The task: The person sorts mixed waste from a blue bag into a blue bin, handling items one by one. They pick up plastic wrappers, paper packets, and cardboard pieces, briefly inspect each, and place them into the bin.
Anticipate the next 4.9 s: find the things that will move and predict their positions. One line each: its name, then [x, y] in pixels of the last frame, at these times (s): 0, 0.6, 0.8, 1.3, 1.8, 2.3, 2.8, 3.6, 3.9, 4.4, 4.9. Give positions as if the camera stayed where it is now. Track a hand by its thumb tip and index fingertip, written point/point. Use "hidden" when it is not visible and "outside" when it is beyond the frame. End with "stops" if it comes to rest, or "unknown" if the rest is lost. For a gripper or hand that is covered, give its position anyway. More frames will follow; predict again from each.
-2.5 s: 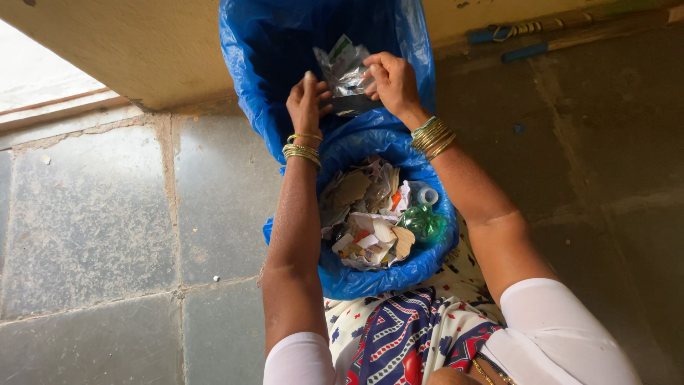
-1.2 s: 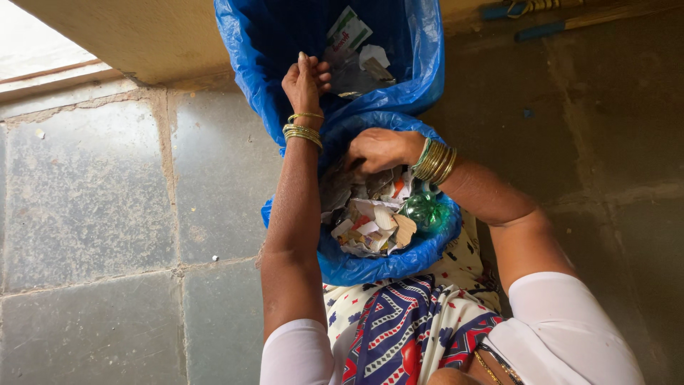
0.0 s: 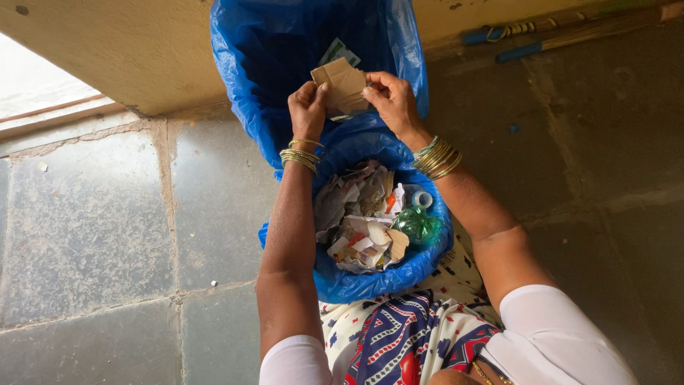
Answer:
brown cardboard piece: [341, 86] [343, 84] [342, 91] [351, 89] [359, 88] hidden hidden hidden hidden hidden hidden
long clear plastic packet: hidden hidden hidden hidden [355, 192] [352, 107] [302, 74] [309, 89] [303, 83] [318, 56] [335, 31]
left hand: [327, 83]/[326, 97] [323, 80]/[334, 89] [323, 84]/[318, 73] [291, 78]/[296, 78] [299, 77]/[310, 81] [295, 74]/[344, 79] [311, 80]/[306, 68] [293, 74]/[299, 68] [274, 79]/[292, 73] [281, 74]/[284, 66] [286, 81]/[289, 80]
right hand: [364, 88]/[362, 75] [361, 90]/[357, 71] [363, 88]/[351, 71] [358, 107]/[340, 100] [376, 175]/[370, 175] [401, 58]/[398, 57] [364, 85]/[361, 78] [346, 93]/[342, 90] [347, 99]/[344, 95] [375, 58]/[368, 48] [390, 60]/[386, 50]

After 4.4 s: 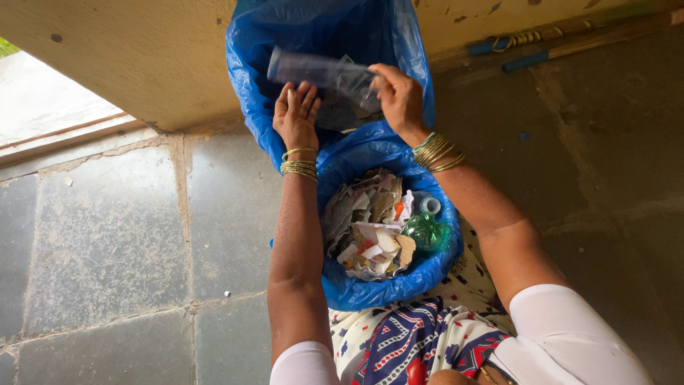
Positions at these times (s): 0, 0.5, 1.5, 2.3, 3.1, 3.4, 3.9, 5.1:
long clear plastic packet: [323, 76] [339, 52] [336, 100] [347, 106] hidden hidden hidden hidden
small clear plastic pouch: hidden hidden hidden hidden [362, 200] [354, 154] [348, 110] [353, 80]
left hand: [290, 92]/[292, 85] [294, 99]/[298, 97] [295, 103]/[293, 102] [300, 103]/[293, 100] [307, 98]/[308, 93] [298, 92]/[333, 92] [325, 106]/[316, 94] [313, 105]/[312, 102]
right hand: [377, 75]/[371, 66] [393, 77]/[389, 67] [384, 95]/[386, 95] [390, 105]/[389, 92] [372, 183]/[370, 181] [374, 117]/[371, 117] [385, 99]/[372, 92] [382, 82]/[377, 78]

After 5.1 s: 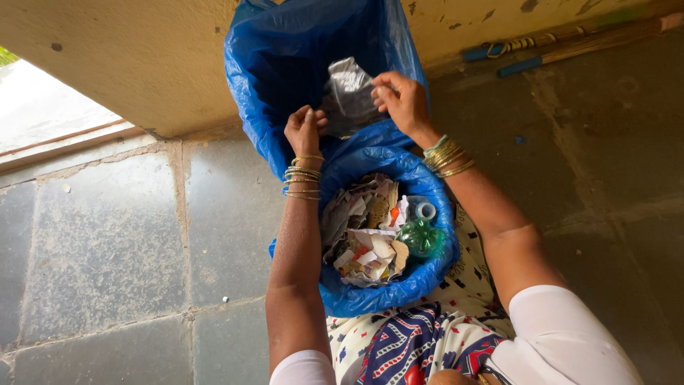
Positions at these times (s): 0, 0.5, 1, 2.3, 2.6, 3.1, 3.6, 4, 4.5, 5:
wide clear plastic bag: hidden hidden hidden [333, 127] [328, 115] [326, 114] [349, 105] [354, 95] [351, 112] [346, 95]
torn white paper scrap: hidden hidden hidden [364, 139] [370, 173] [368, 204] stops
left hand: [312, 110]/[310, 107] [307, 113]/[312, 113] [310, 112]/[317, 115] [316, 112]/[331, 101] [302, 106]/[314, 102] [318, 106]/[326, 109] [313, 112]/[312, 110] [329, 129]/[316, 98] [322, 115]/[322, 112] [296, 111]/[310, 118]
right hand: [379, 87]/[374, 84] [347, 157]/[345, 155] [339, 205]/[343, 206] [366, 113]/[370, 114] [360, 155]/[361, 143] [344, 130]/[331, 110] [371, 101]/[360, 87] [384, 111]/[371, 91] [370, 104]/[372, 105] [379, 85]/[374, 88]

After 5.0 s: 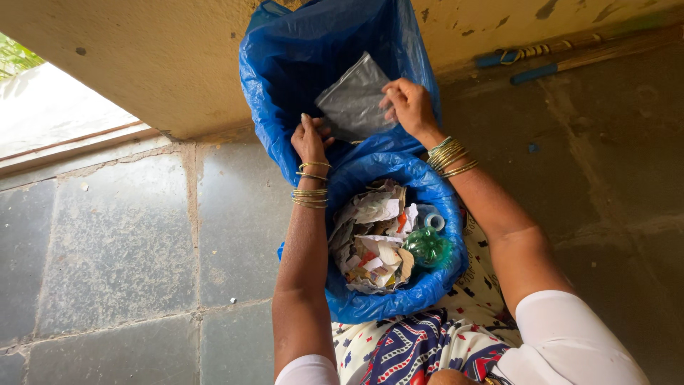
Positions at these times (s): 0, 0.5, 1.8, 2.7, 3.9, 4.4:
torn white paper scrap: [376, 207] [376, 207] [376, 207] [376, 207] [364, 161] [365, 130]
small crumpled white paper scrap: hidden hidden [362, 127] [353, 129] [376, 112] [376, 112]
left hand: [306, 114]/[320, 121] [309, 116]/[327, 124] [342, 111]/[352, 122] [343, 115]/[342, 117] [322, 109]/[341, 113] [352, 119]/[352, 122]
right hand: [389, 89]/[384, 92] [359, 169]/[356, 169] [364, 120]/[368, 116] [361, 122]/[364, 119] [373, 153]/[374, 149] [372, 128]/[377, 128]

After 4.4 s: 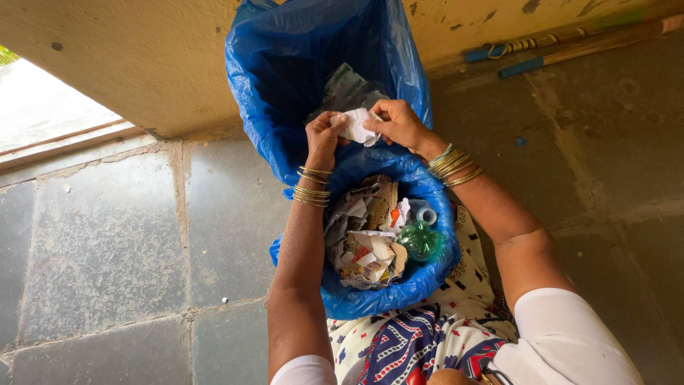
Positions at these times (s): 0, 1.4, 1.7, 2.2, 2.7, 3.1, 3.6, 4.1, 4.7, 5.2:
torn white paper scrap: [359, 126] [333, 97] [333, 97] [333, 97] [333, 97] [333, 97] [333, 97] hidden hidden hidden
bubble wrap piece: hidden hidden hidden [337, 225] [356, 135] [360, 120] [361, 123] [360, 106] [361, 117] [358, 107]
left hand: [345, 115]/[346, 118] [314, 113]/[317, 113] [314, 112]/[318, 112] [317, 111]/[325, 113] [305, 106]/[343, 111] [344, 115]/[344, 117] [346, 117]/[345, 120] [347, 117]/[347, 116] [353, 121]/[349, 128] [355, 123]/[353, 125]
right hand: [366, 125]/[371, 124] [366, 87]/[365, 83] [357, 182]/[351, 180] [348, 221]/[340, 219] [372, 135]/[370, 128] [378, 117]/[377, 110] [365, 103]/[370, 105] [373, 91]/[383, 103] [370, 95]/[382, 107] [371, 92]/[373, 88]

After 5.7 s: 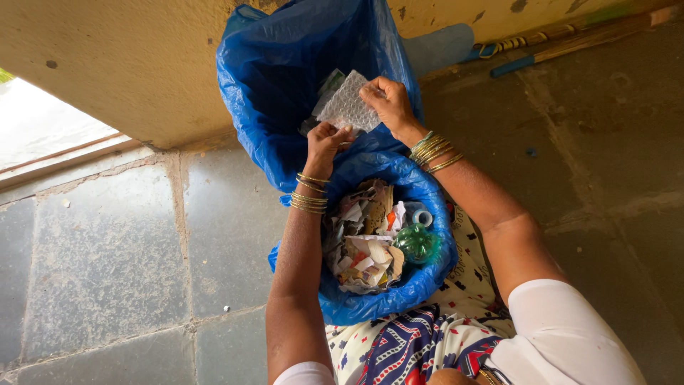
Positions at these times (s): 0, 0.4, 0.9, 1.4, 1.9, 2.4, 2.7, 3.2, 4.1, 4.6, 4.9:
bubble wrap piece: [349, 104] [356, 106] [353, 120] [350, 121] [366, 103] [366, 103] [366, 103] [366, 103] [366, 103] hidden hidden
clear wrapper with blue print: hidden hidden hidden hidden hidden hidden [343, 222] [359, 168] [363, 150] [336, 114] [318, 113]
triangular white paper piece: hidden hidden hidden hidden hidden hidden [349, 198] [351, 147] [369, 122] [374, 105] [372, 80]
left hand: [348, 126]/[346, 129] [345, 126]/[344, 131] [345, 123]/[345, 121] [344, 122]/[345, 120] [320, 116]/[332, 118] [321, 114]/[332, 117] [322, 113]/[335, 117] [312, 110]/[349, 121] [354, 135]/[353, 123] [323, 126]/[319, 119] [318, 126]/[315, 121]
right hand: [361, 90]/[362, 94] [364, 92]/[364, 95] [356, 110]/[356, 111] [355, 113]/[355, 115] [346, 155]/[341, 153] [357, 209]/[349, 212] [341, 182]/[339, 179] [364, 124]/[360, 121] [383, 98]/[387, 102] [389, 90]/[387, 84] [390, 85]/[393, 83]

